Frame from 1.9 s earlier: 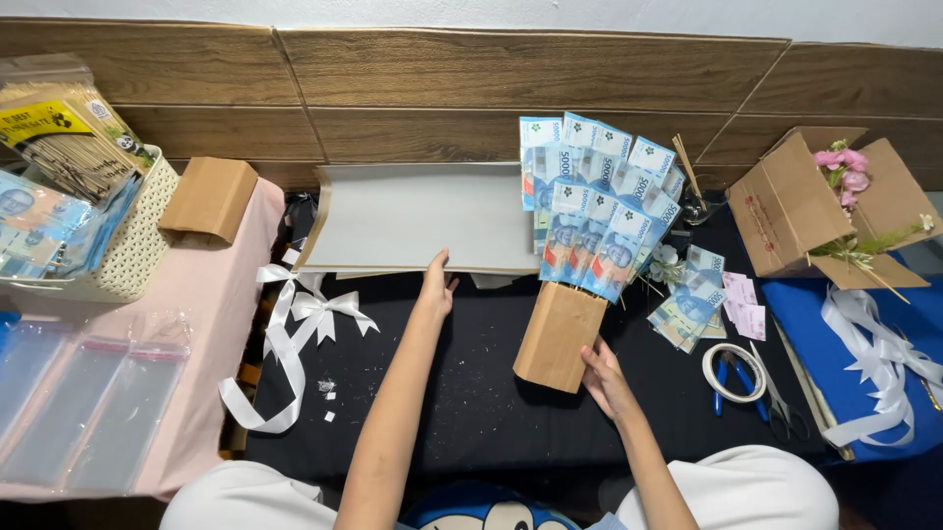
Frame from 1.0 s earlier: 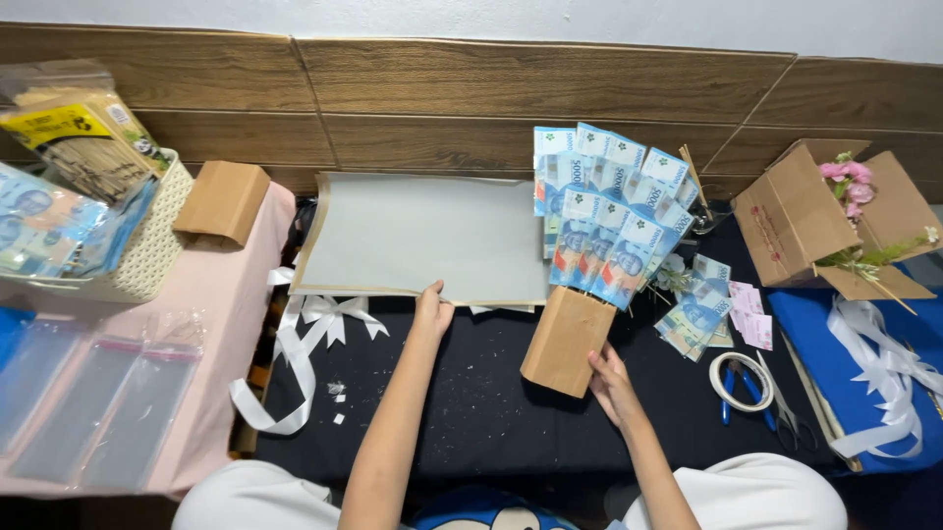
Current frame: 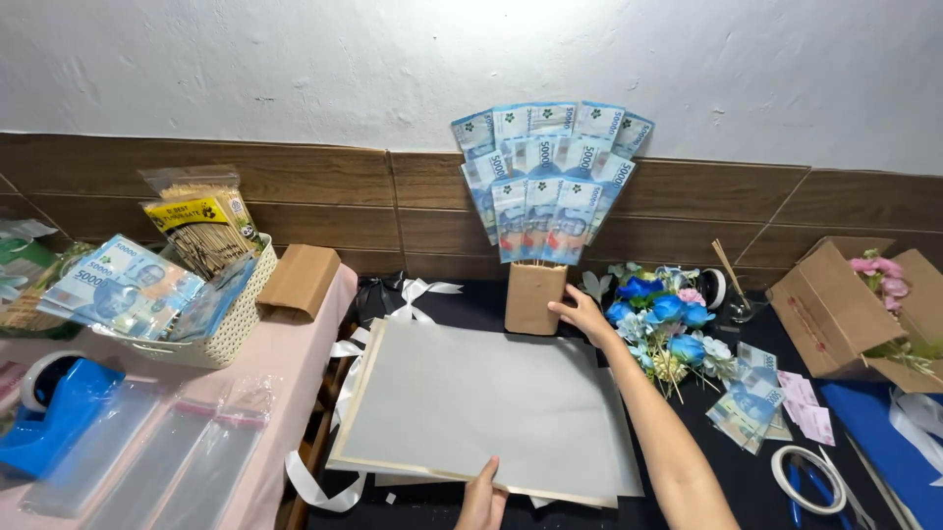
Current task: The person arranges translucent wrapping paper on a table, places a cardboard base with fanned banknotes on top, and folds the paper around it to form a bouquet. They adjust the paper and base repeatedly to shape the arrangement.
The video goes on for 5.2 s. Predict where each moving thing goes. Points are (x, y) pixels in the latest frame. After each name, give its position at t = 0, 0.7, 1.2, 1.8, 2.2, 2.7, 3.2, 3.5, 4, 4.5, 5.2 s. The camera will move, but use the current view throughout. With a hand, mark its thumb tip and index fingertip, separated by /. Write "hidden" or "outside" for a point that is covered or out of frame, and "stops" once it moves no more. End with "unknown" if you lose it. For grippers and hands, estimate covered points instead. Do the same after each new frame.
fanned banknote bouquet on cardboard base: (545, 209) (537, 230) stops
translucent gold-edged wrapping sheet: (486, 406) (490, 400) (489, 395) (499, 407) (497, 403) (496, 413) (541, 462) (542, 467) (544, 471) (544, 472) (524, 440)
stack of translucent wrapping sheets: (483, 409) (488, 404) (491, 404) (502, 420) (499, 416) (395, 452) stops
left hand: (496, 457)/(506, 452) (503, 448)/(498, 441) (479, 448)/(492, 454) (482, 473)/(486, 478) (471, 464)/(472, 474) (375, 457)/(327, 436) (424, 472)/(436, 441) (428, 461)/(426, 433) (429, 468)/(425, 424) (406, 448)/(411, 415) (363, 423)/(353, 404)
right hand: (548, 301)/(554, 280) (553, 313)/(572, 287) (616, 472)/(607, 446) (597, 492)/(581, 469) (603, 496)/(584, 473) (619, 503)/(591, 489) (684, 503)/(680, 453) (699, 510)/(690, 465) (690, 508)/(698, 470) outside/(680, 495) (630, 527)/(623, 519)

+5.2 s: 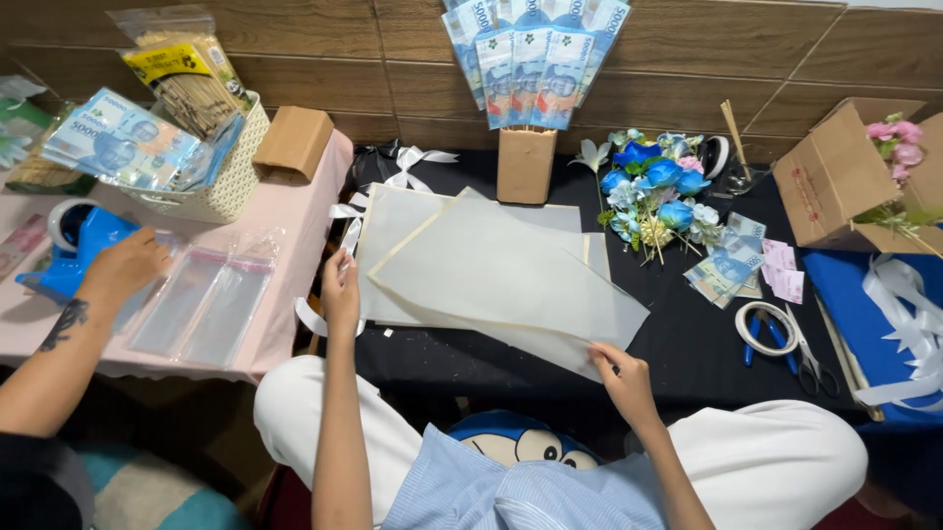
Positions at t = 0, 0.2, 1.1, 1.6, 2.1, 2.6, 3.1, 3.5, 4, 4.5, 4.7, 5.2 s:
translucent gold-edged wrapping sheet: (501, 283) (492, 279) (459, 279) (460, 282) (469, 285) (468, 285) (471, 286) (471, 287) (457, 280) stops
left hand: (352, 262)/(343, 247) (405, 287)/(385, 270) (459, 306)/(426, 277) (484, 319)/(461, 285) (485, 323)/(470, 292) (491, 331)/(475, 297) (494, 334)/(478, 297) (495, 335)/(480, 298) (492, 331)/(474, 294) stops
right hand: (589, 351)/(584, 346) (570, 322)/(563, 313) (514, 335)/(504, 323) (545, 324)/(548, 327) (551, 341)/(552, 316) (550, 329)/(538, 318) (556, 330)/(540, 320) (527, 311)/(521, 291) (517, 296)/(507, 278) (509, 305)/(504, 280) (505, 315)/(508, 287) (504, 318)/(500, 294)

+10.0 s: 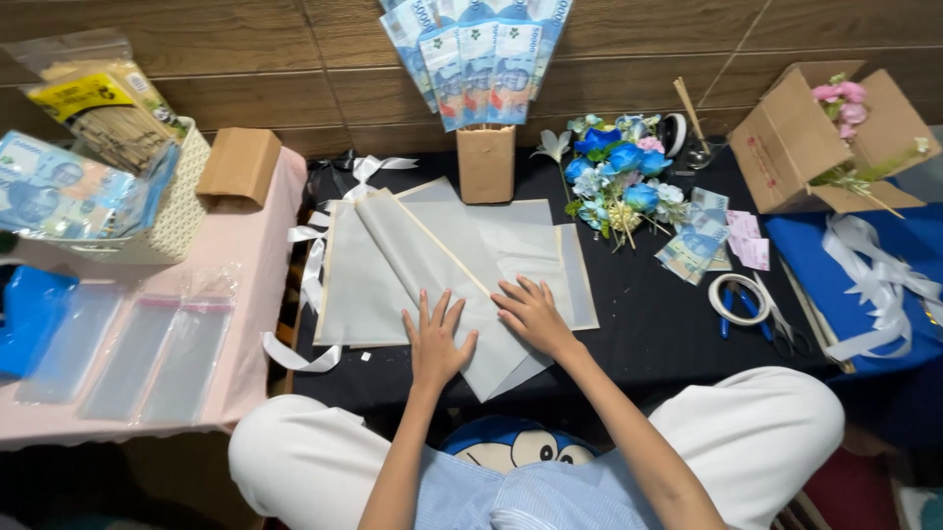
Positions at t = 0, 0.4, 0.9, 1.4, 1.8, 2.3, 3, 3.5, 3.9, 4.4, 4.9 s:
right hand: (497, 313)/(490, 298) (638, 248)/(629, 236) (703, 165)/(699, 165) (694, 164)/(697, 165) (696, 169)/(696, 171) (693, 174)/(693, 177) (690, 179)/(692, 180) (693, 184)/(692, 188) (662, 204)/(665, 201) (505, 292)/(518, 259) (495, 289)/(502, 266)

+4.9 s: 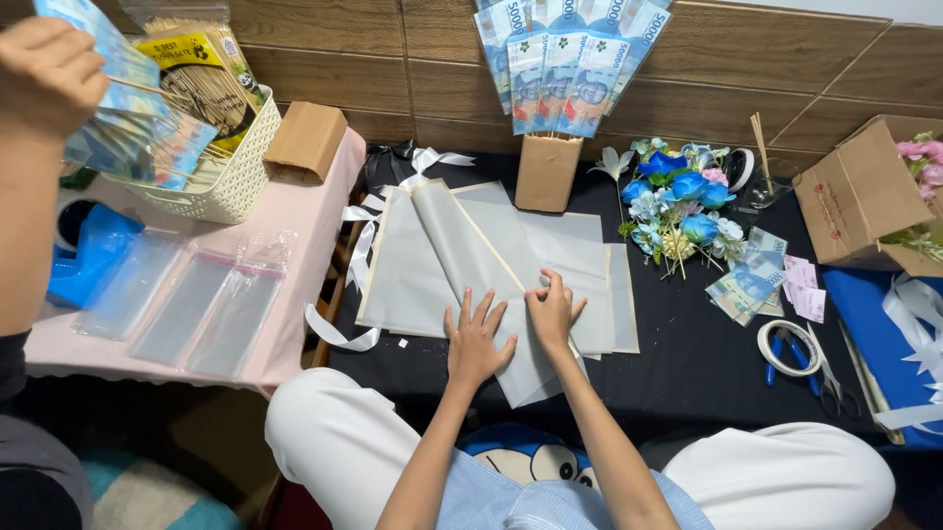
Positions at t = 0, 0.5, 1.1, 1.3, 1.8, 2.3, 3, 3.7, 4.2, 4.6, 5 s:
right hand: (529, 295)/(540, 274) (531, 293)/(540, 266) (531, 291)/(539, 262) (532, 289)/(541, 260) (531, 284)/(533, 281) (536, 285)/(537, 285) (526, 287)/(528, 288) (527, 289)/(532, 286) (523, 291)/(542, 259) (528, 294)/(546, 266) (529, 310)/(534, 282)

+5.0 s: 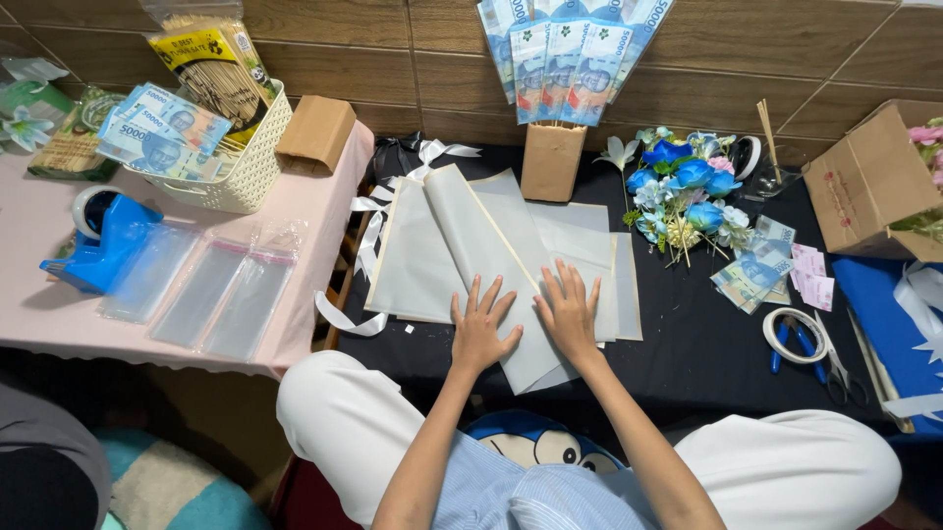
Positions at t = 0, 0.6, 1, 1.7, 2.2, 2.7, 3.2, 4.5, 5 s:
fanned banknote bouquet on cardboard base: (564, 79) (564, 79) (564, 79) (559, 54) (570, 67) stops
translucent gold-edged wrapping sheet: (498, 274) (500, 280) (508, 284) (486, 273) (456, 264) (446, 273) (447, 278) (486, 292) (481, 283)
translucent gold-edged wrapping sheet: (570, 258) (570, 258) (570, 258) (570, 272) (558, 279) (551, 288) (554, 290) (611, 304) (600, 302)
left hand: (522, 327)/(516, 296) (497, 300)/(481, 273) (495, 319)/(462, 275) (468, 312)/(461, 273) (446, 306)/(439, 271) (435, 314)/(427, 279) (433, 316)/(425, 281) (468, 325)/(462, 293) (553, 373)/(558, 341)
right hand: (534, 297)/(539, 270) (529, 313)/(532, 283) (580, 258)/(588, 240) (553, 184)/(576, 159) (575, 256)/(591, 234) (593, 265)/(610, 266) (604, 268)/(621, 256) (672, 391)/(687, 379) (663, 386)/(672, 385)

